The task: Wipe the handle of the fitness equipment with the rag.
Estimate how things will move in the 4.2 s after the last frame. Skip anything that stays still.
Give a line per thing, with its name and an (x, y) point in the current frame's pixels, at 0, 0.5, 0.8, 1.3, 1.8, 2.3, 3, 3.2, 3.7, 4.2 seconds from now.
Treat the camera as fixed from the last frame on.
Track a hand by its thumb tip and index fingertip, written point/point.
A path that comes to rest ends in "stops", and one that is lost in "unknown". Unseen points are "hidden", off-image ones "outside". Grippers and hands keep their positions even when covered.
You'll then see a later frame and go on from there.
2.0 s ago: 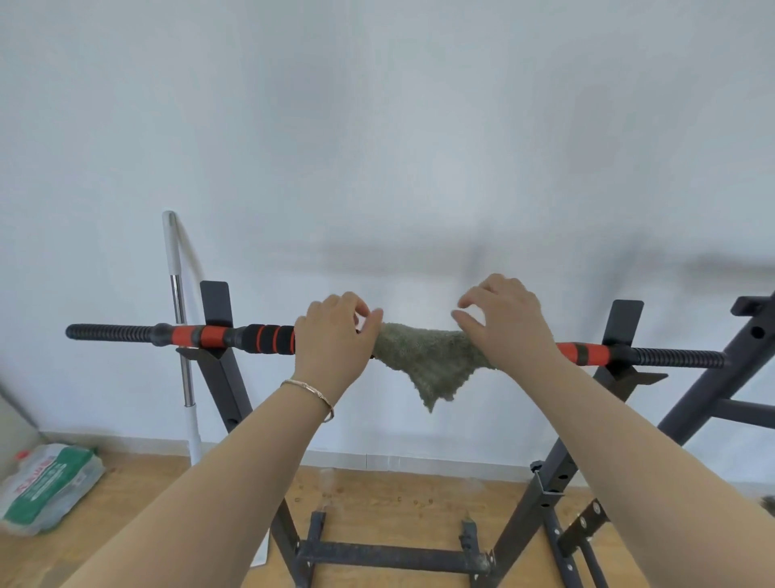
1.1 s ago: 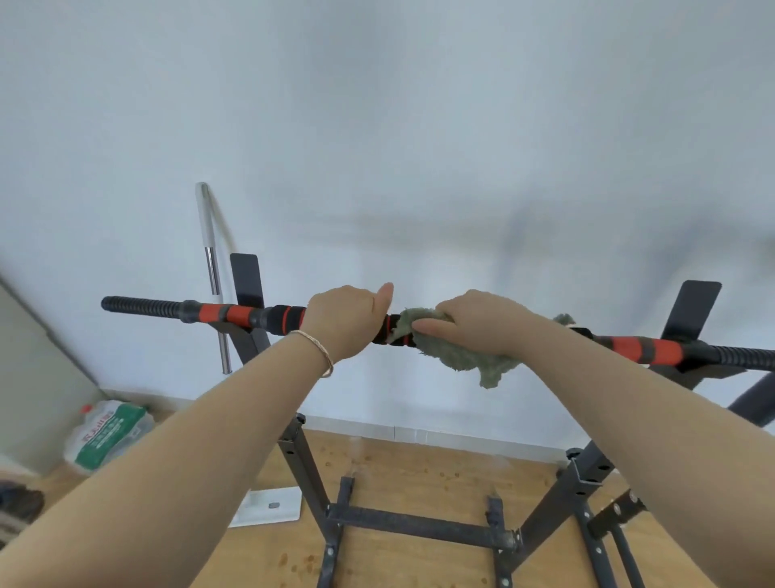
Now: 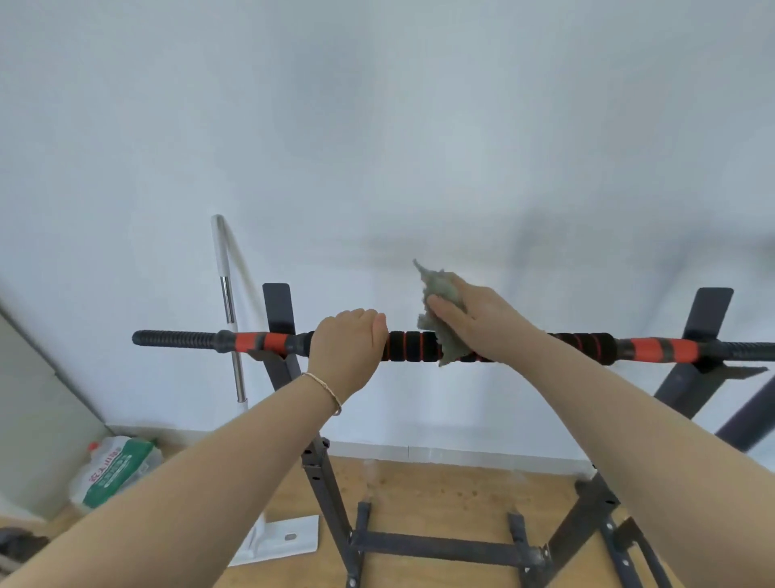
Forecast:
green rag: (442, 313) (450, 382) (449, 362) (397, 347) (416, 364) (414, 376) (373, 356) (374, 352) (404, 355) (398, 349)
left hand: (353, 348)/(364, 341) (359, 328)/(372, 315) (351, 333)/(349, 348) (331, 333)/(346, 315) (328, 345)/(337, 341) (324, 330)/(344, 291) (312, 331)/(334, 291) (322, 331)/(338, 294) (320, 333)/(336, 311) (334, 308)/(330, 318)
right hand: (431, 299)/(423, 292) (402, 336)/(445, 338) (408, 296)/(429, 334) (379, 354)/(423, 340) (385, 299)/(408, 329) (367, 332)/(401, 340) (363, 330)/(376, 316) (365, 353)/(374, 319) (368, 310)/(386, 325) (413, 304)/(407, 307)

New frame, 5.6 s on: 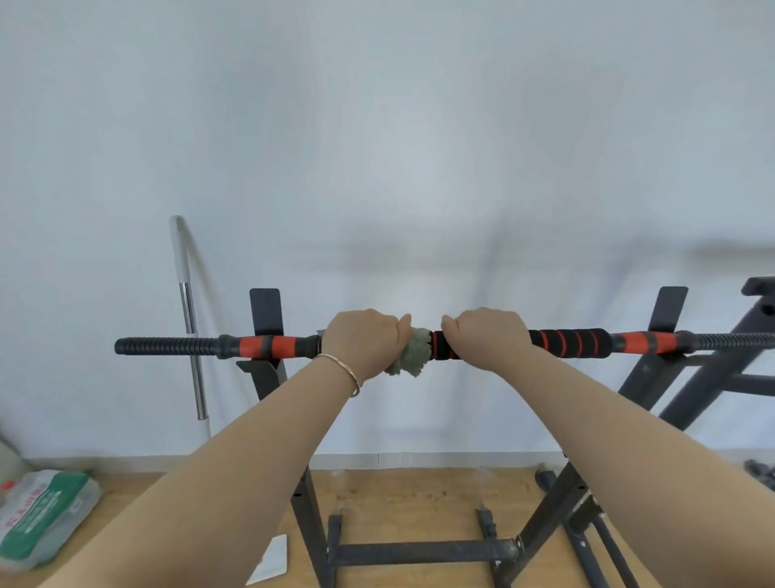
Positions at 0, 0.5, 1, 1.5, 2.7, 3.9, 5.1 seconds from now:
green rag: (411, 353) (414, 349) (426, 345) (427, 343) (485, 317) (553, 319) (529, 254)
left hand: (391, 332)/(388, 329) (389, 334)/(391, 327) (400, 338)/(409, 328) (444, 353)/(444, 339) (472, 316)/(471, 303) (530, 290)/(514, 287) (484, 232)/(495, 242)
right hand: (465, 330)/(469, 337) (481, 351)/(490, 337) (501, 345)/(508, 332) (498, 319)/(522, 337) (529, 312)/(539, 330) (568, 276)/(562, 293) (574, 230)/(569, 227)

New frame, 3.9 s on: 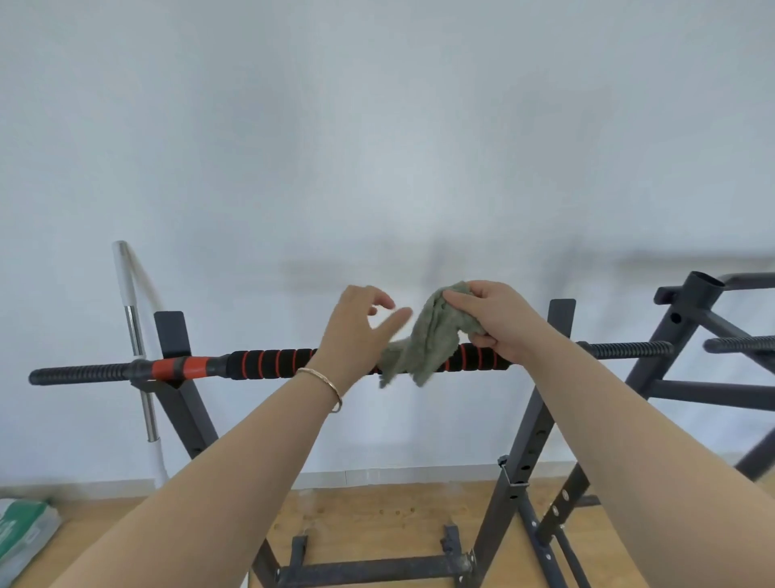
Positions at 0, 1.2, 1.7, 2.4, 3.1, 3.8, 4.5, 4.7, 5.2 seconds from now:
green rag: (434, 333) (407, 273) (401, 375) (386, 375) (301, 356) (302, 321) (307, 368) (291, 360) (273, 360)
left hand: (404, 308)/(393, 304) (361, 254)/(372, 263) (345, 333)/(358, 341) (289, 358)/(290, 358) (235, 356)/(246, 353) (225, 345)/(234, 345) (223, 357)/(243, 353) (195, 334)/(210, 342) (155, 343)/(146, 362)
right hand: (445, 293)/(443, 309) (447, 250)/(444, 248) (432, 352)/(467, 368) (336, 342)/(363, 369) (288, 348)/(308, 352) (298, 283)/(290, 309) (292, 324)/(306, 348) (291, 308)/(297, 333) (214, 369)/(259, 355)

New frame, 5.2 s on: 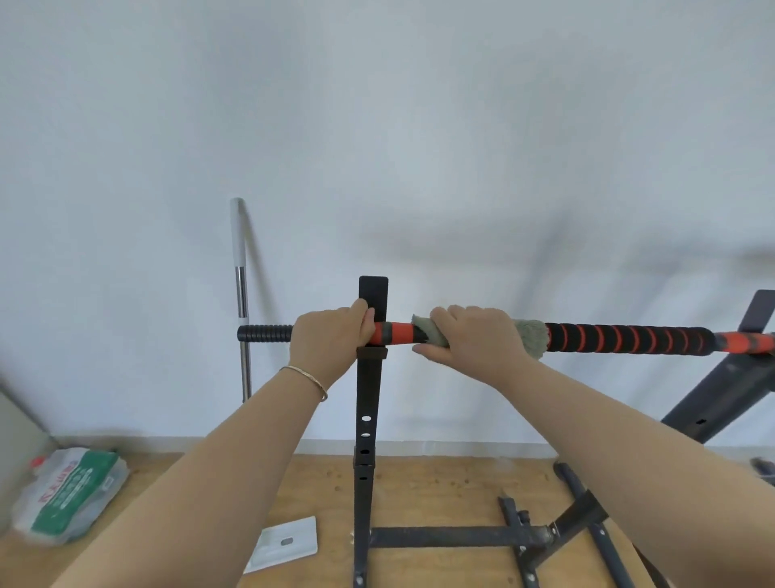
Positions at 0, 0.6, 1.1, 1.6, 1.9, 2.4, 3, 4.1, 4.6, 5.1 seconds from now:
green rag: (478, 336) (456, 337) (492, 335) (454, 332) (389, 338) (353, 334) (355, 329) (308, 354) (317, 349) (269, 337)
left hand: (358, 311)/(346, 330) (351, 309)/(344, 331) (320, 323)/(323, 318) (294, 350)/(308, 343) (360, 311)/(342, 330) (306, 325)/(325, 301) (296, 327)/(304, 312) (250, 309)/(261, 326) (279, 317)/(285, 327) (192, 315)/(195, 310)
right hand: (420, 342)/(450, 329) (414, 299)/(419, 321) (388, 334)/(426, 337) (407, 309)/(402, 281) (376, 285)/(391, 286) (359, 343)/(361, 312) (355, 335)/(371, 319) (277, 336)/(300, 339) (322, 336)/(323, 326) (285, 322)/(286, 315)

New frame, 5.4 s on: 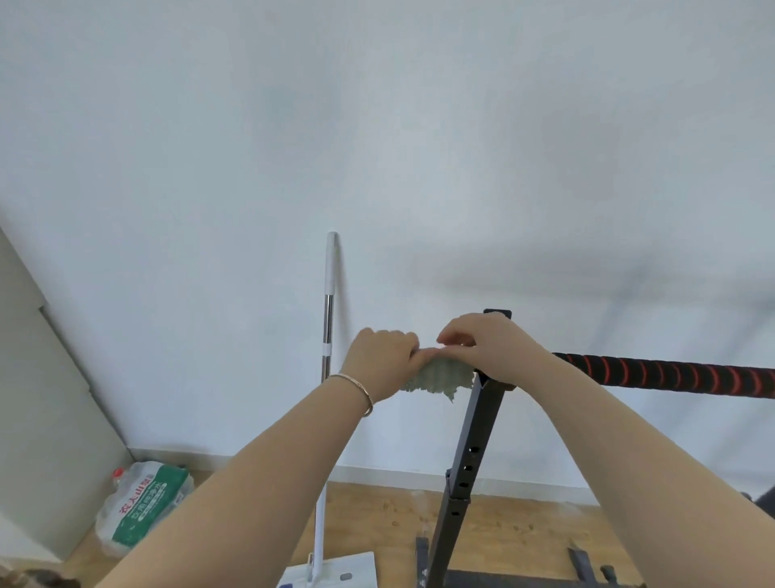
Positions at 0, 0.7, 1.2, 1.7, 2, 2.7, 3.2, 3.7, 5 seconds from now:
green rag: (438, 376) (437, 362) (451, 373) (455, 326) (464, 338) (501, 362) (502, 361) (599, 355) (665, 366)
left hand: (434, 348)/(407, 357) (389, 371)/(401, 358) (434, 368)/(443, 354) (440, 291)/(449, 319) (470, 303)/(461, 295) (444, 344)/(452, 339) (449, 354)/(452, 354) (558, 341)/(537, 350) (567, 354)/(575, 342)
right hand: (447, 346)/(443, 347) (498, 345)/(486, 346) (524, 344)/(549, 361) (512, 337)/(513, 325) (497, 324)/(497, 328) (511, 352)/(525, 357) (520, 358)/(530, 356) (593, 327)/(606, 326) (658, 338)/(659, 338)

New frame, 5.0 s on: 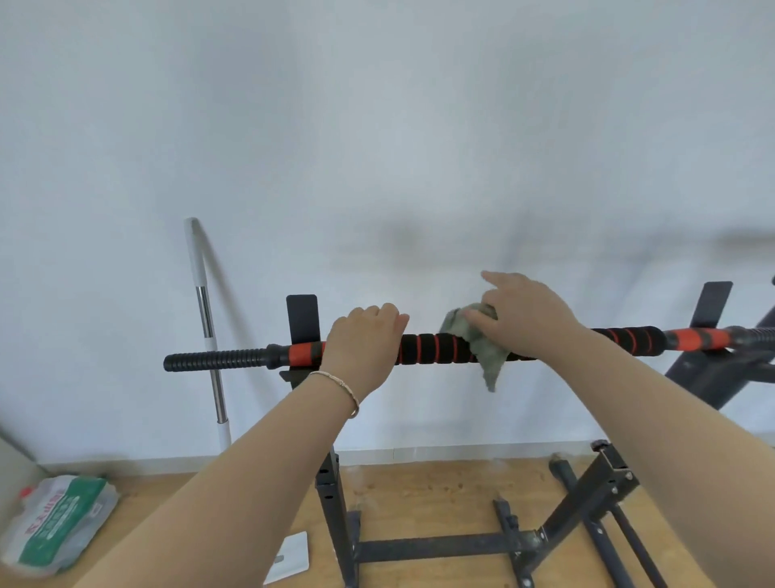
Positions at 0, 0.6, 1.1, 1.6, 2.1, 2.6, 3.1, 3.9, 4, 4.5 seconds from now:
green rag: (477, 337) (486, 348) (447, 335) (456, 338) (444, 362) (464, 306) (477, 351) (469, 310) (470, 314) (475, 338)
left hand: (378, 335)/(391, 321) (393, 337)/(392, 351) (382, 332)/(398, 300) (373, 351)/(382, 349) (374, 335)/(382, 324) (378, 344)/(384, 332) (399, 334)/(413, 315) (457, 318)/(457, 321) (463, 324)/(460, 328) (447, 326)/(444, 301)
right hand: (466, 309)/(478, 308) (457, 301)/(477, 323) (428, 353)/(454, 341) (419, 315)/(452, 339) (428, 339)/(446, 342) (458, 267)/(460, 305) (446, 305)/(465, 334) (477, 298)/(470, 276) (473, 298)/(476, 267) (500, 299)/(526, 307)

